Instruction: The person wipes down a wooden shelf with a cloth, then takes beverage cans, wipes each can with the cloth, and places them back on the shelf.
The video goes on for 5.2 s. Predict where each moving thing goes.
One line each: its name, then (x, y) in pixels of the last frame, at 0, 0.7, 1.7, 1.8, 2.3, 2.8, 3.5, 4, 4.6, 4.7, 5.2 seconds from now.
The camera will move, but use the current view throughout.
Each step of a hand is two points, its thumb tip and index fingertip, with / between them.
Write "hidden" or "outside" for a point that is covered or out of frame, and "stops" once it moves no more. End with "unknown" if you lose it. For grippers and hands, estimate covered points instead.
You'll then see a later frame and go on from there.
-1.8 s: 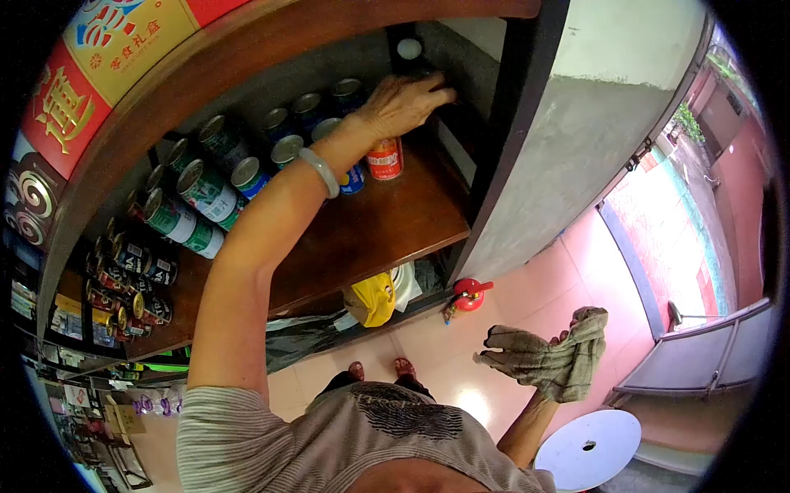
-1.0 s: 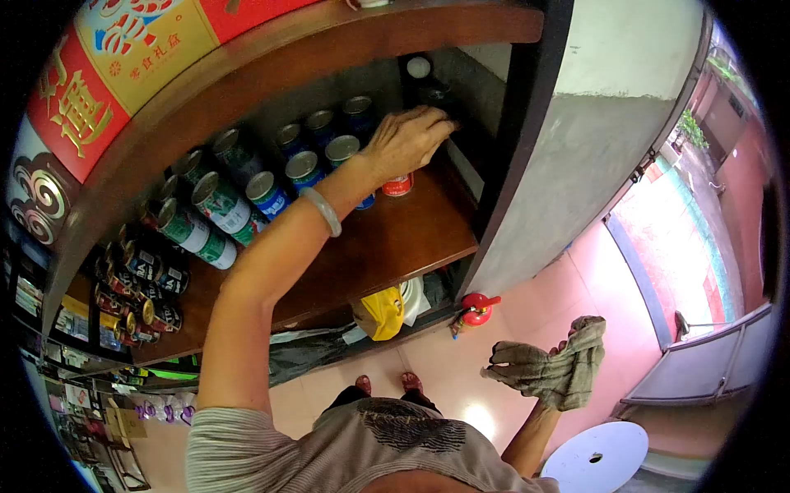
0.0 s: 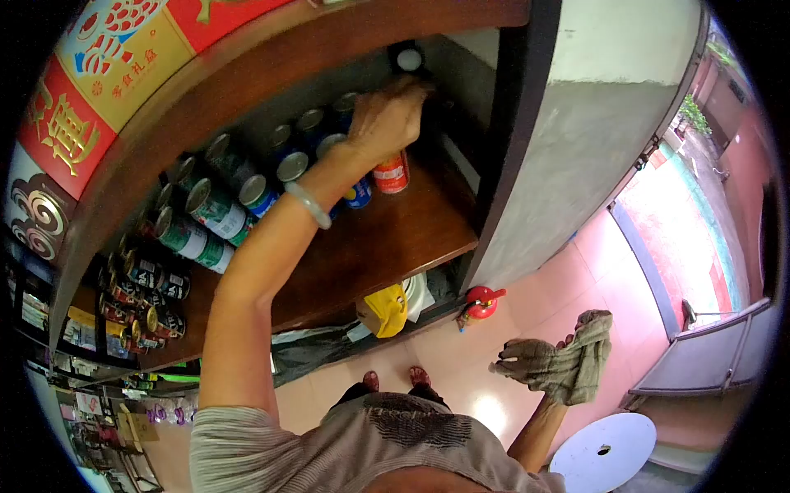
checked beige cloth: (565, 362) (509, 336) (361, 403) (354, 406) (343, 414) (326, 433) (322, 460) (355, 451) (385, 441) (398, 436) (389, 459)
left hand: (414, 99)/(423, 95) (267, 310)/(269, 303) (285, 446)/(286, 435) (302, 455)/(298, 442) (286, 381)/(291, 381) (329, 414)/(330, 410) (310, 440)/(318, 423) unknown
right hand: (598, 347)/(590, 330) (530, 307)/(518, 295) (381, 394)/(367, 377) (374, 398)/(359, 381) (396, 398)/(395, 382) (338, 428)/(356, 410) (319, 477)/(325, 464) unknown

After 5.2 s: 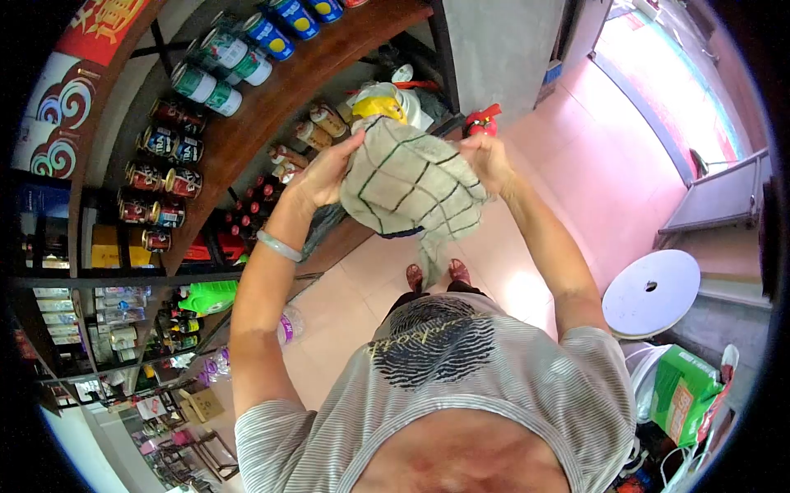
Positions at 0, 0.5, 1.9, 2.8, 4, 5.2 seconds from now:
checked beige cloth: (412, 182) (402, 184) (365, 87) (380, 42) (323, 46) (311, 65)
green and white can: (194, 83) (194, 83) (194, 83) (182, 86) (295, 97) (287, 89)
left hand: (363, 131)/(388, 140) (364, 166)/(353, 158) (210, 120)/(187, 128) (205, 77)/(177, 89) (314, 108)/(285, 89) (297, 76)/(284, 79)
right hand: (459, 143)/(431, 150) (451, 140)/(448, 147) (367, 60)/(376, 35) (385, 11)/(388, 13) (318, 40)/(326, 34) (307, 59)/(312, 61)

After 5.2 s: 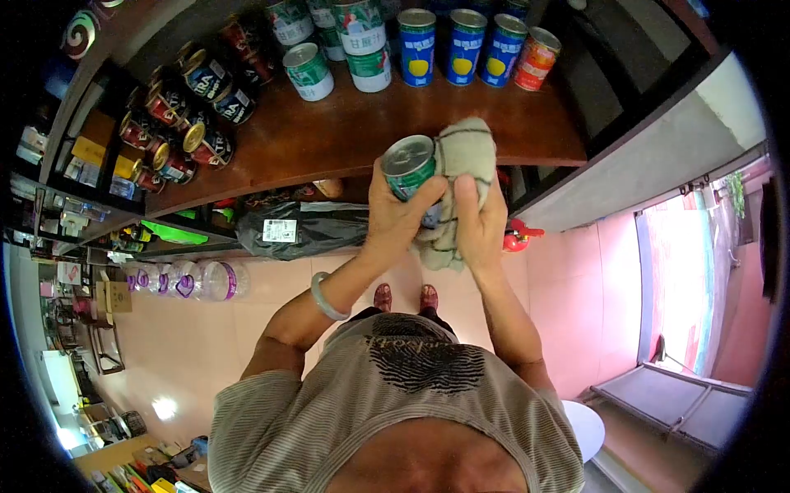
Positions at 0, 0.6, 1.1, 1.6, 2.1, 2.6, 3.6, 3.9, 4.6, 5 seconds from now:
checked beige cloth: (462, 179) (471, 224) (405, 261) (446, 147) stops
green and white can: (412, 175) (439, 179) (347, 159) (290, 105) (291, 113) stops
red and black gold-topped can: (207, 145) (207, 145) (207, 145) (207, 145) (203, 146) (143, 177) (120, 163) stops
red and black gold-topped can: (174, 164) (174, 164) (174, 164) (174, 164) (174, 164) (174, 164) (174, 164) (174, 164) (161, 166) (119, 103)
left hand: (440, 181)/(416, 157) (449, 212)/(404, 151) (375, 179)/(325, 135) (311, 110)/(260, 101) (231, 145)/(184, 159) (162, 176)/(139, 178) (130, 161)/(117, 170) (130, 163)/(117, 173) (175, 164)/(156, 169) (133, 100)/(124, 106)
right hand: (468, 176)/(462, 164) (498, 181)/(472, 170) (438, 166)/(415, 165) (435, 111)/(458, 111) (435, 110)/(461, 114) (439, 107)/(477, 109) stops

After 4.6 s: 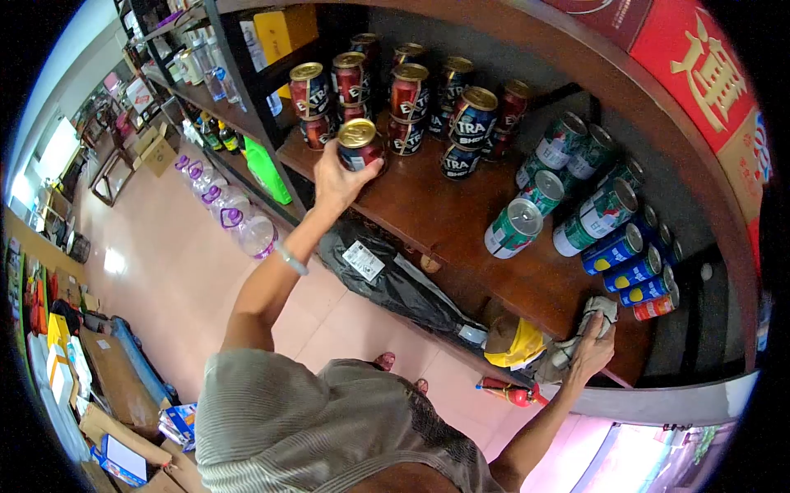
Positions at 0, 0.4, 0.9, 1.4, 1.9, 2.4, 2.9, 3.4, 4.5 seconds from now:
checked beige cloth: (583, 330) (581, 333) (581, 333) (580, 335) (584, 335) (605, 320) (568, 333) (525, 270) (433, 280)
green and white can: (513, 228) (513, 228) (513, 228) (513, 228) (513, 228) (544, 287) (525, 305) (488, 223) (410, 232)
red and black gold-topped can: (359, 144) (387, 45) (413, 43) stops
left hand: (379, 160)/(347, 138) (409, 64)/(380, 51) (431, 61)/(401, 49) (427, 58)/(399, 42) (503, 263)/(486, 205) (541, 310)/(550, 266) (523, 328)/(543, 283) (504, 257)/(504, 224) (421, 272)/(411, 203)
right hand: (600, 311)/(610, 324) (601, 312)/(609, 322) (601, 312)/(603, 324) (601, 312)/(607, 321) (601, 314)/(602, 326) (596, 333)/(612, 318) (563, 331)/(573, 327) (501, 286)/(527, 288) (467, 217)/(443, 222)

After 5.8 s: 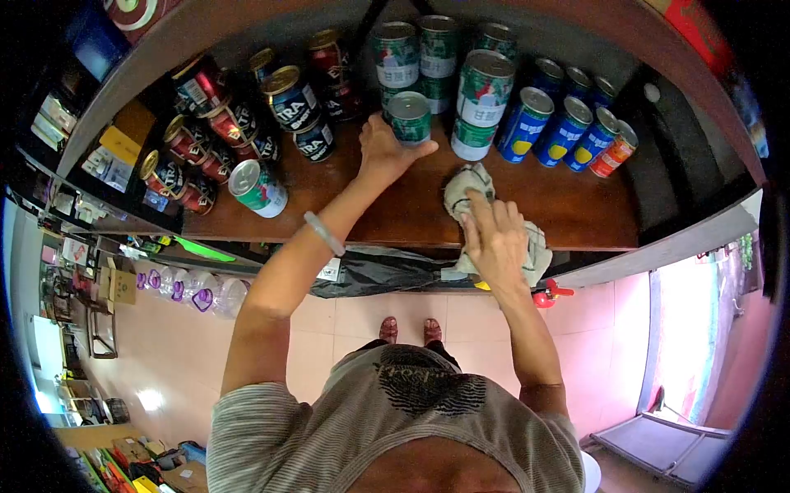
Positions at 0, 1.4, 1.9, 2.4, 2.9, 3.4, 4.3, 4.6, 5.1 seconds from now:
checked beige cloth: (481, 216) (463, 226) (464, 215) (436, 291) (400, 209) (416, 217) (559, 225) (560, 214) (549, 235)
green and white can: (409, 118) (426, 206) (407, 192) (379, 248) (300, 181) stops
green and white can: (484, 89) (484, 89) (484, 89) (484, 89) (484, 89) (484, 89) (493, 85) (492, 170) (482, 183)
left hand: (428, 144)/(380, 117) (454, 240)/(429, 183) (442, 215)/(403, 167) (413, 285)/(364, 202) (324, 181)/(283, 166) (330, 200)/(275, 172) (516, 110)/(472, 65) (521, 197)/(506, 119) (501, 216)/(474, 150)
right hand: (468, 219)/(471, 192) (473, 190)/(477, 168) (466, 218)/(486, 183) (423, 213)/(401, 214) (378, 169)/(385, 155) (399, 176)/(396, 166) (572, 213)/(580, 185) (568, 200)/(571, 159) (570, 191)/(571, 164)

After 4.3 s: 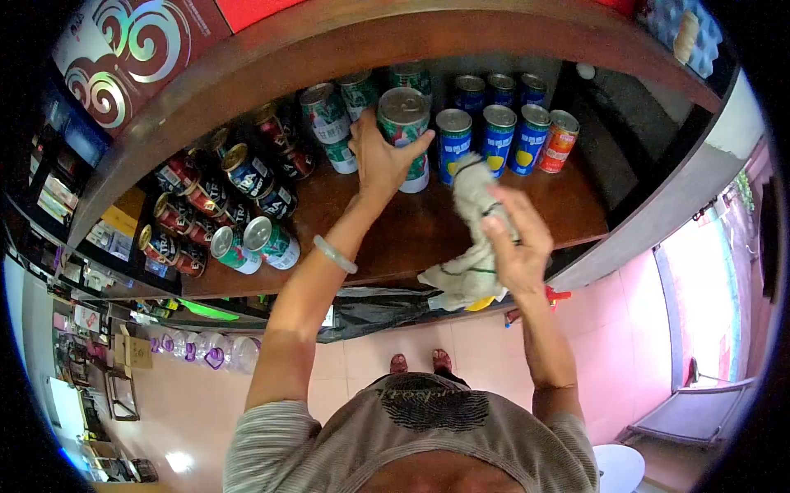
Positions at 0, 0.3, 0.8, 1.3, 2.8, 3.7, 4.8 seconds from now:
checked beige cloth: (474, 234) (444, 224) (454, 246) (448, 272) (429, 291) (451, 257) (467, 252)
green and white can: (404, 120) (401, 200) (397, 213) (408, 222) (313, 230) (300, 229) (290, 234)
green and white can: (415, 175) (415, 175) (415, 175) (415, 175) (415, 175) (415, 175) (407, 156)
left hand: (429, 137)/(383, 107) (439, 216)/(402, 151) (421, 238)/(385, 186) (431, 260)/(409, 198) (333, 233)/(299, 214) (317, 248)/(306, 214) (430, 176)/(390, 151)
right hand: (485, 219)/(488, 190) (456, 209)/(437, 172) (466, 199)/(458, 174) (448, 185)/(438, 169) (425, 238)/(411, 238) (450, 215)/(446, 211) (479, 217)/(480, 200)

